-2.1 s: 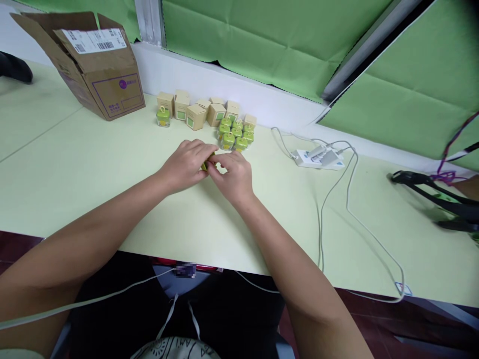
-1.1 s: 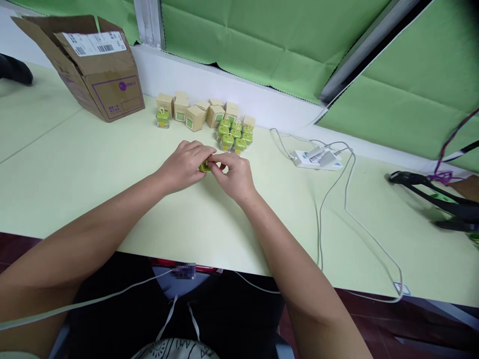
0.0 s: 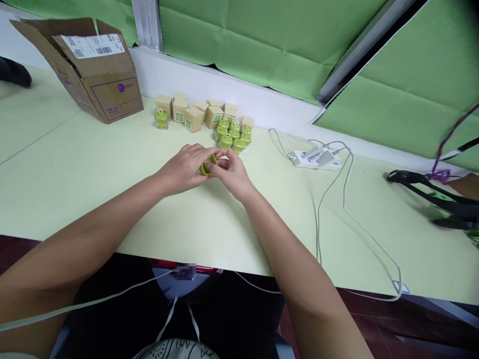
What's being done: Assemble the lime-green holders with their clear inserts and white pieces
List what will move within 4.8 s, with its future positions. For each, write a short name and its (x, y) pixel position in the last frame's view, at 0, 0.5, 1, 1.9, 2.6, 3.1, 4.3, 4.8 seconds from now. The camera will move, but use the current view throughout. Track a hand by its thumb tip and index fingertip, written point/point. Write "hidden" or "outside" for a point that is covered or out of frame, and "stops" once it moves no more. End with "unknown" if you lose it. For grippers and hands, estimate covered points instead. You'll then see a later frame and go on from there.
lime-green holder cap: (207, 166) (210, 170) (210, 172) (209, 171) (210, 166) (177, 128) (196, 158) (196, 158)
small white piece: hidden hidden hidden hidden hidden (184, 172) (209, 157) (211, 157)
left hand: (211, 173)/(220, 157) (214, 179)/(223, 160) (214, 179)/(222, 163) (215, 179)/(222, 164) (213, 175)/(221, 159) (185, 139)/(183, 113) (197, 164)/(207, 150) (198, 164)/(207, 150)
right hand: (204, 164)/(217, 159) (204, 168)/(220, 160) (206, 171)/(220, 160) (205, 171)/(220, 160) (204, 164)/(221, 162) (193, 179)/(188, 166) (209, 154)/(209, 152) (207, 157)/(212, 150)

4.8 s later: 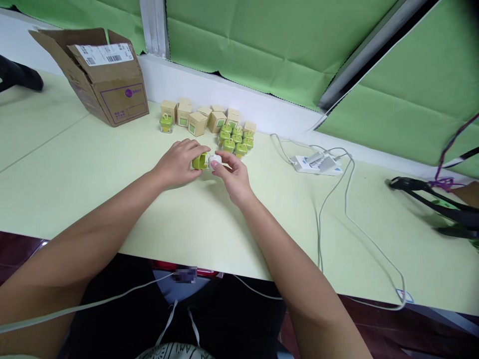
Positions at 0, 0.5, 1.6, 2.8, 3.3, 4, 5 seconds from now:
lime-green holder cap: (200, 162) (200, 164) (201, 168) (200, 169) (200, 172) (200, 165) (205, 163)
small white piece: (215, 161) (213, 162) (209, 167) (208, 168) (207, 170) (208, 163) (205, 165)
left hand: (201, 167)/(210, 153) (202, 169)/(210, 156) (204, 175)/(211, 163) (205, 177)/(214, 163) (203, 178)/(214, 169) (215, 176)/(221, 154) (210, 168)/(210, 161)
right hand: (211, 160)/(216, 154) (208, 163)/(219, 155) (202, 171)/(208, 164) (203, 171)/(207, 164) (201, 174)/(210, 164) (208, 165)/(211, 162) (211, 163)/(213, 158)

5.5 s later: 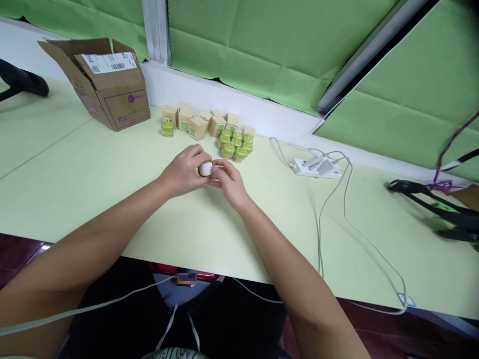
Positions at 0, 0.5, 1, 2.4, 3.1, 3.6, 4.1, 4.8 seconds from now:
lime-green holder cap: (205, 168) (216, 166) (228, 161) (209, 173) (182, 128) stops
small white piece: (205, 169) (209, 166) (220, 160) hidden hidden hidden hidden hidden
clear plastic insert: hidden hidden (201, 165) (202, 175) (183, 135) (179, 134) stops
lime-green holder cap: (241, 152) (241, 152) (241, 152) (241, 152) (241, 152) (241, 152) (239, 152) (212, 168)
clear plastic insert: (239, 159) (239, 159) (239, 159) (239, 159) (239, 159) (239, 159) (238, 159) (209, 176)
left hand: (211, 173)/(210, 166) (218, 176)/(215, 160) (206, 174)/(202, 148) (212, 183)/(215, 171) (184, 139)/(179, 131) (185, 134)/(180, 121) (220, 187)/(223, 182) (217, 179)/(217, 162)
right hand: (211, 164)/(212, 165) (217, 163)/(213, 167) (232, 154)/(233, 161) (213, 169)/(213, 169) (217, 168)/(214, 172) (219, 167)/(216, 169) (238, 161)/(241, 148) (220, 167)/(215, 166)

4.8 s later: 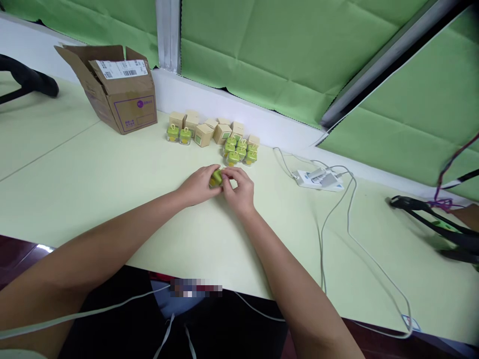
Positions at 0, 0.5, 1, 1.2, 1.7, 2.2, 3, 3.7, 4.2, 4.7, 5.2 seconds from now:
lime-green holder cap: (217, 177) (230, 172) (232, 172) (229, 172) (223, 173) (224, 173) (227, 174) (222, 177) (222, 175) (224, 177) (222, 173)
small white piece: hidden (222, 174) (224, 172) (221, 172) (217, 175) (218, 175) (210, 166) hidden hidden (210, 178) (207, 173)
left hand: (222, 187)/(222, 170) (215, 184)/(214, 165) (229, 178)/(223, 168) (223, 176)/(223, 167) (220, 179)/(226, 173) (222, 179)/(227, 172) (213, 165)/(216, 167) (216, 177)/(216, 181) (216, 174)/(218, 177) (216, 179)/(223, 180) (219, 176)/(220, 176)
right hand: (225, 176)/(220, 174) (235, 167)/(235, 169) (235, 169)/(240, 170) (233, 169)/(233, 165) (223, 173)/(222, 167) (224, 173)/(220, 166) (233, 168)/(229, 164) (222, 173)/(217, 168) (222, 173)/(219, 170) (224, 175)/(223, 172) (224, 177)/(223, 171)

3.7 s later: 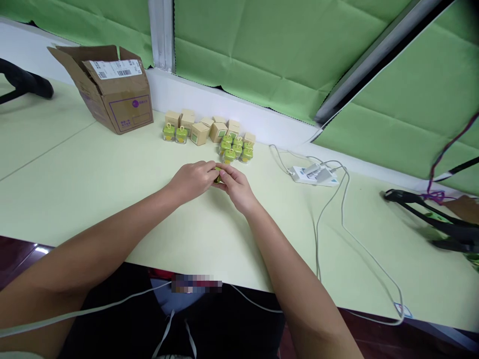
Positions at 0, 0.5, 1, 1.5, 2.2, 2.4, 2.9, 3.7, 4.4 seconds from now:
small white piece: hidden hidden (207, 176) (203, 170) stops
left hand: (212, 175)/(212, 178) (212, 171)/(214, 175) (212, 176)/(219, 177) (215, 174)/(216, 173) (219, 176)/(216, 174) (220, 175)/(215, 173) (225, 178)/(216, 174) (223, 178)/(216, 174) (213, 175)/(211, 176)
right hand: (217, 170)/(213, 165) (217, 170)/(215, 167) (220, 172)/(219, 170) (219, 174)/(219, 169) (219, 174)/(221, 172) (219, 173)/(220, 172) (218, 177)/(217, 172) (219, 177)/(217, 173) (223, 170)/(221, 162)

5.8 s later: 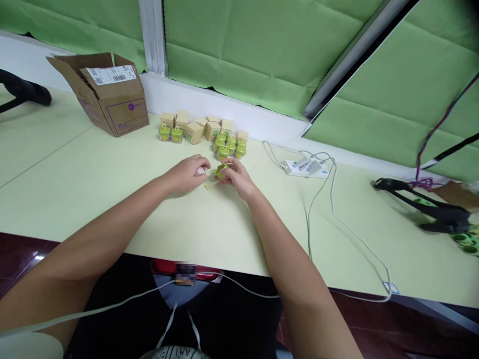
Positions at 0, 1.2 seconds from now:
lime-green holder cap: (222, 172) (211, 178)
small white piece: (201, 171) (198, 184)
clear plastic insert: (209, 181) (200, 171)
left hand: (206, 176)/(210, 171) (202, 165)/(198, 168)
right hand: (220, 171)/(223, 163) (208, 185)/(208, 185)

